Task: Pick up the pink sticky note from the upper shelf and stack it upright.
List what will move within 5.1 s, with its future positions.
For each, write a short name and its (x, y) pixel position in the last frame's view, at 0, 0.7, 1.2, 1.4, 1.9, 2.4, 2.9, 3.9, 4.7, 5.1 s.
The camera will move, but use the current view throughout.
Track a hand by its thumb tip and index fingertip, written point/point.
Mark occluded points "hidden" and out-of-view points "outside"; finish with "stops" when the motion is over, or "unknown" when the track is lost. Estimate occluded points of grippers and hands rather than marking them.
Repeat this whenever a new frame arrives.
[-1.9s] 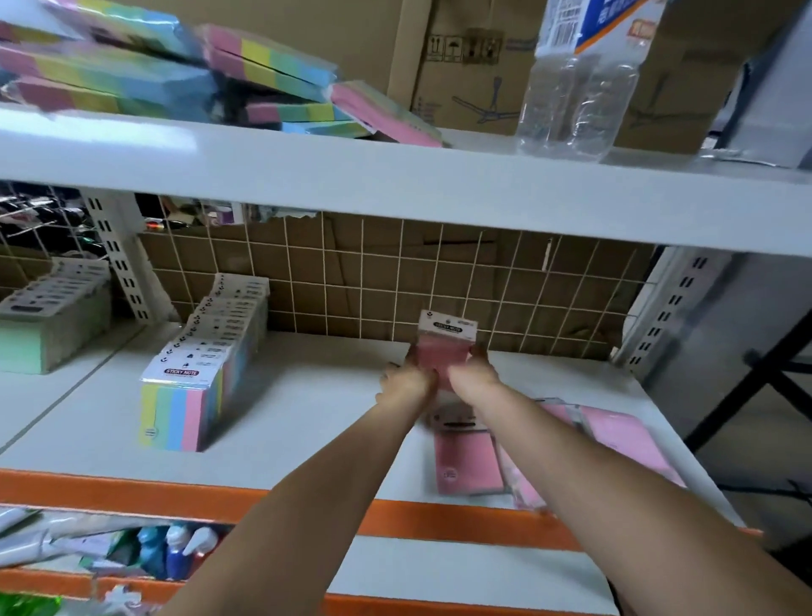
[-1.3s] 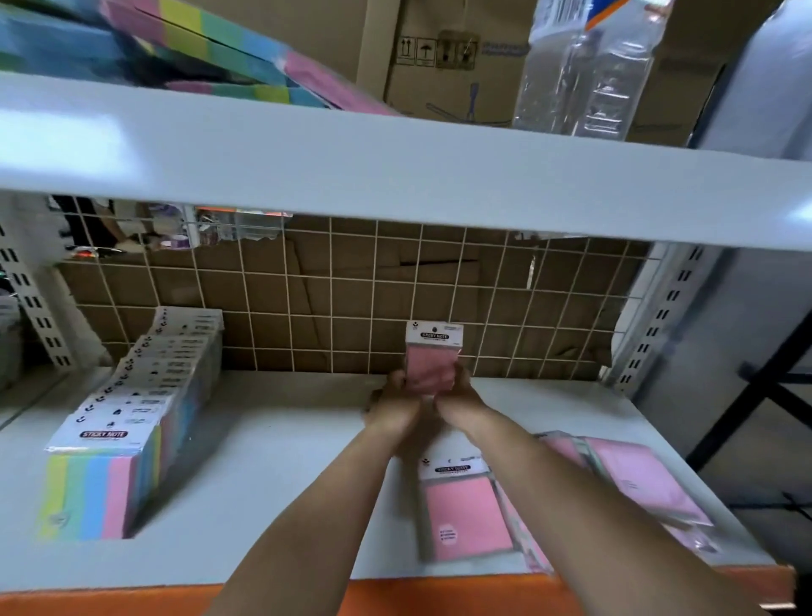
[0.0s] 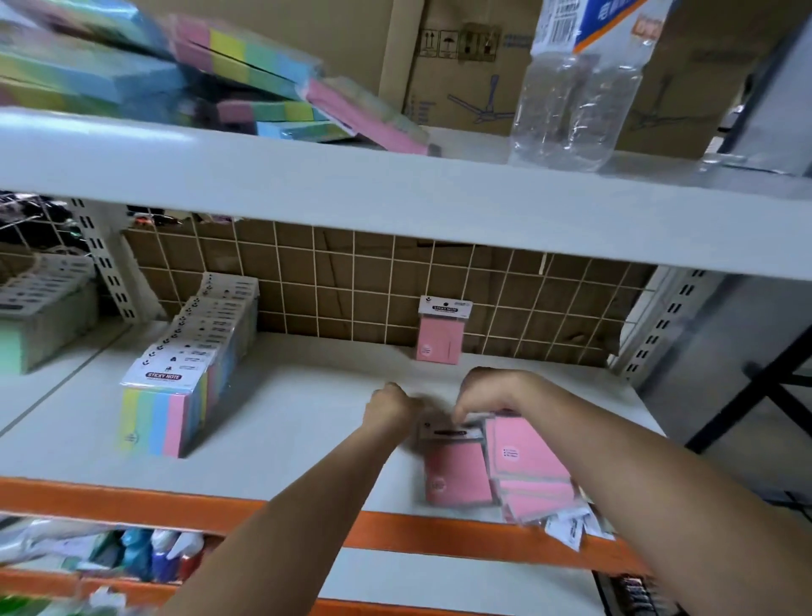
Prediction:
pink sticky note pack: (455, 467) (452, 469) (443, 452) (433, 420) (439, 370) (442, 338) stops
pink sticky note pack: (524, 448) (524, 448) (524, 448) (524, 448) (524, 448) (524, 448) (524, 448) (524, 448) (529, 447) (503, 427)
left hand: (414, 404)/(401, 406) (425, 451)/(427, 454) (426, 430)/(420, 429) (419, 414)/(417, 402) (424, 379)/(412, 368) (424, 362)/(406, 331) (430, 355)/(429, 336) (473, 417)/(470, 428) (529, 445)/(482, 452) (491, 429)/(473, 431)
right hand: (450, 423)/(470, 414) (468, 496)/(460, 425) (452, 476)/(460, 424) (444, 416)/(463, 399) (458, 390)/(454, 399) (448, 371)/(451, 362) (448, 368)/(450, 350) (503, 398)/(508, 403) (529, 413)/(552, 412) (511, 402)/(525, 403)

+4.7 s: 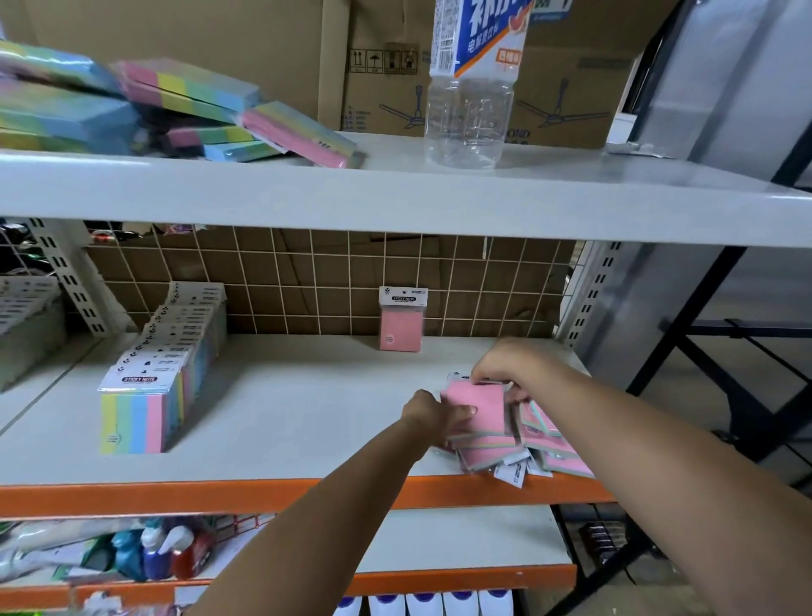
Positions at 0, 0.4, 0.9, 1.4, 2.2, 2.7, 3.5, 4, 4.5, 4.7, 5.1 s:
pink sticky note pack: (475, 406) (451, 392) (411, 361) (404, 326) (401, 323) (401, 321) (401, 321) (401, 321) hidden hidden hidden
pink sticky note pack: hidden (467, 417) (467, 417) (467, 417) (467, 417) (467, 417) (465, 412) (416, 365) (403, 335) (401, 328) (400, 323)
left hand: (476, 405)/(440, 418) (443, 395)/(429, 399) (396, 369)/(392, 367) (391, 349)/(378, 333) (386, 352)/(381, 339) (404, 371)/(399, 377) (441, 405)/(434, 411) (395, 369)/(399, 367) (401, 365)/(387, 343) (391, 351)/(374, 326) (399, 341)/(382, 330)
right hand: (475, 378)/(495, 376) (460, 371)/(470, 370) (431, 372)/(434, 374) (416, 348)/(412, 337) (392, 351)/(404, 339) (448, 354)/(444, 359) (473, 393)/(494, 397) (444, 375)/(442, 379) (404, 353)/(407, 356) (399, 351)/(408, 349) (391, 349)/(407, 338)

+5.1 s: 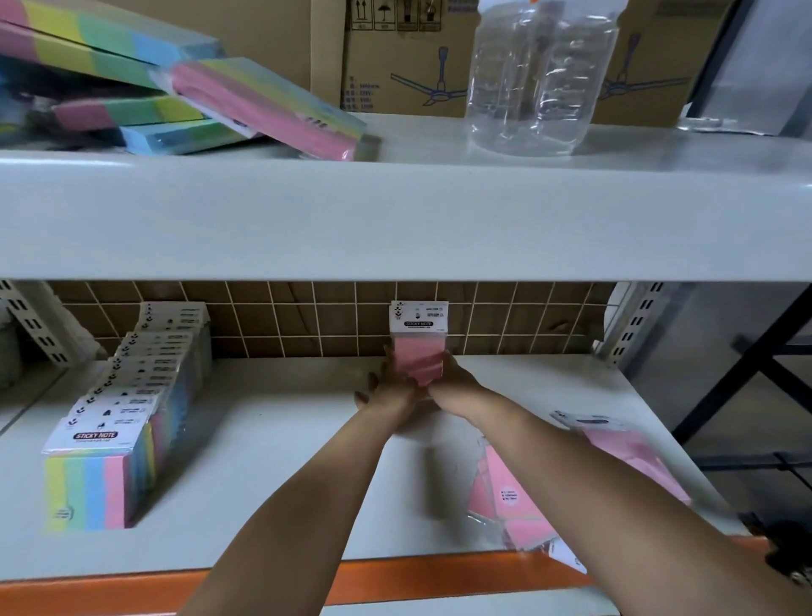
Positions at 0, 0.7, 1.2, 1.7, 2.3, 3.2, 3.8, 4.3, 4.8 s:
pink sticky note pack: (510, 485) (510, 485) (524, 475) (457, 416) (415, 356) (420, 358) stops
pink sticky note pack: (634, 457) (634, 457) (634, 457) (634, 457) (634, 457) (634, 457) (634, 457) (638, 465) (507, 421)
left hand: (418, 371)/(394, 352) (456, 414)/(441, 416) (527, 492)/(497, 509) (445, 422)/(433, 434) (398, 379)/(385, 356) (413, 386)/(396, 379) (563, 447)/(546, 455) (621, 456)/(598, 455) (518, 421)/(476, 405)
right hand: (408, 381)/(424, 362) (482, 391)/(484, 393) (513, 437)/(525, 434) (489, 406)/(504, 414) (434, 387)/(426, 377) (451, 389)/(451, 374) (573, 417)/(571, 409) (617, 443)/(625, 454) (510, 409)/(529, 419)

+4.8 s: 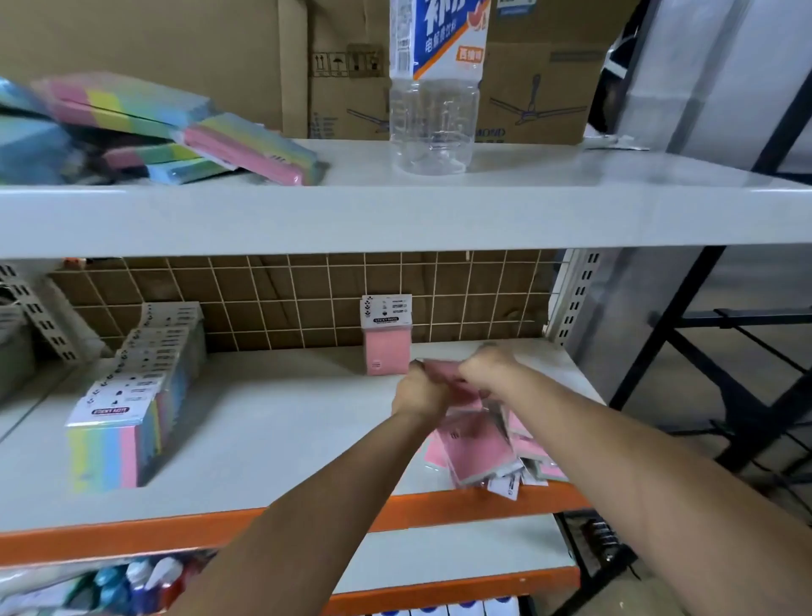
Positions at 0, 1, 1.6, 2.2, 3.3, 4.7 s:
pink sticky note pack: (448, 380) (388, 344) (388, 343) (388, 342) (388, 342) hidden
pink sticky note pack: (559, 420) (559, 420) (559, 420) (548, 420) (420, 371) (391, 348)
left hand: (461, 383)/(430, 374) (393, 373)/(356, 330) (386, 370)/(361, 350) (530, 400)/(509, 411) (410, 372)/(396, 359) (397, 360)/(381, 363)
right hand: (456, 376)/(470, 381) (399, 366)/(407, 337) (410, 361)/(416, 336) (535, 378)/(549, 374) (422, 369)/(445, 360) (401, 369)/(397, 376)

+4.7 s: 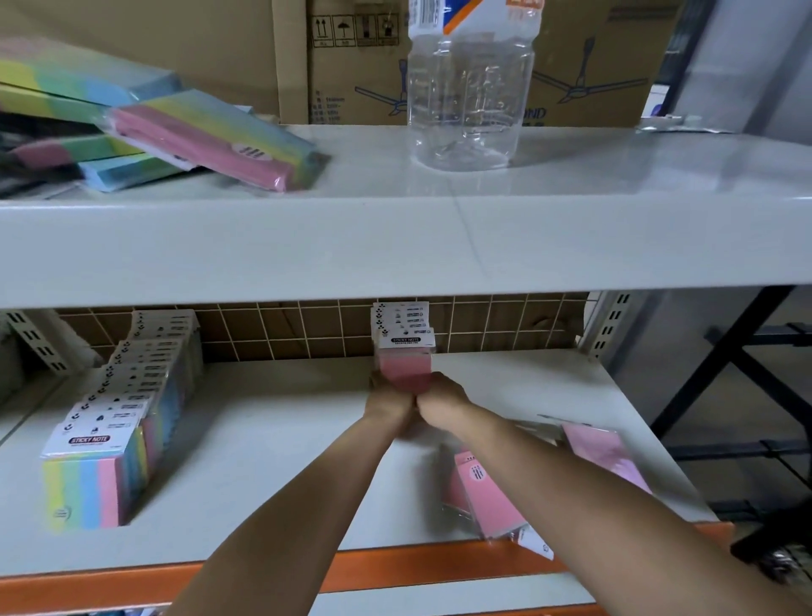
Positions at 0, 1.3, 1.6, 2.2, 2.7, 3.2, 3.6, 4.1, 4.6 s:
pink sticky note pack: (490, 494) (490, 494) (490, 494) (507, 491) (462, 447) (460, 452) (450, 435) (417, 413) (405, 378)
left hand: (413, 377)/(395, 378) (439, 419)/(429, 408) (475, 456)/(456, 464) (502, 467)/(463, 467) (427, 440)/(418, 430) (439, 455)/(431, 413) (429, 437)/(424, 399) (407, 403)/(384, 380) (397, 386)/(363, 350)
right hand: (417, 391)/(412, 395) (477, 406)/(467, 401) (506, 452)/(519, 440) (484, 462)/(515, 464) (501, 442)/(504, 455) (487, 433)/(480, 412) (480, 428)/(475, 403) (445, 410)/(441, 384) (411, 399)/(417, 372)

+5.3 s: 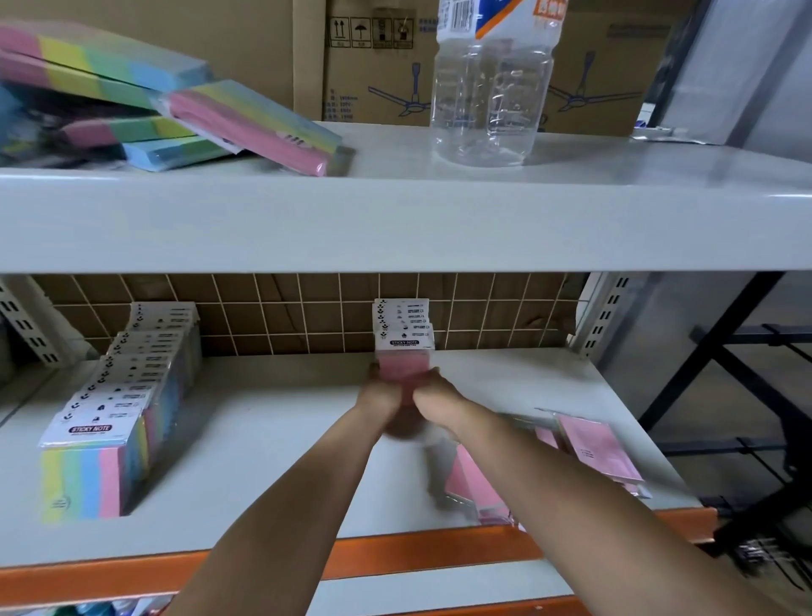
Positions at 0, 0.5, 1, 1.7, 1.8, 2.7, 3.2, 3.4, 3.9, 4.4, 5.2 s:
pink sticky note pack: (405, 363) (412, 370) (424, 383) (424, 383) (424, 383) (424, 383) (424, 383) (424, 383) hidden hidden hidden
pink sticky note pack: (483, 480) (483, 480) (483, 480) (502, 471) (502, 468) (464, 418) (420, 408) (409, 399) (406, 377) stops
left hand: (402, 382)/(389, 370) (400, 378)/(368, 346) (476, 420)/(465, 415) (499, 479)/(463, 446) (502, 475)/(461, 436) (444, 428)/(443, 407) (403, 408)/(390, 385) (409, 400)/(385, 373) (417, 379)/(383, 364) (418, 391)/(407, 372) (430, 414)/(410, 389)
right hand: (416, 387)/(431, 379) (436, 392)/(436, 366) (495, 408)/(482, 400) (514, 463)/(518, 457) (506, 465)/(509, 445) (496, 410)/(498, 423) (458, 418)/(444, 418) (442, 418)/(426, 407) (428, 400)/(412, 394) (424, 401)/(412, 390) (480, 403)/(472, 405)

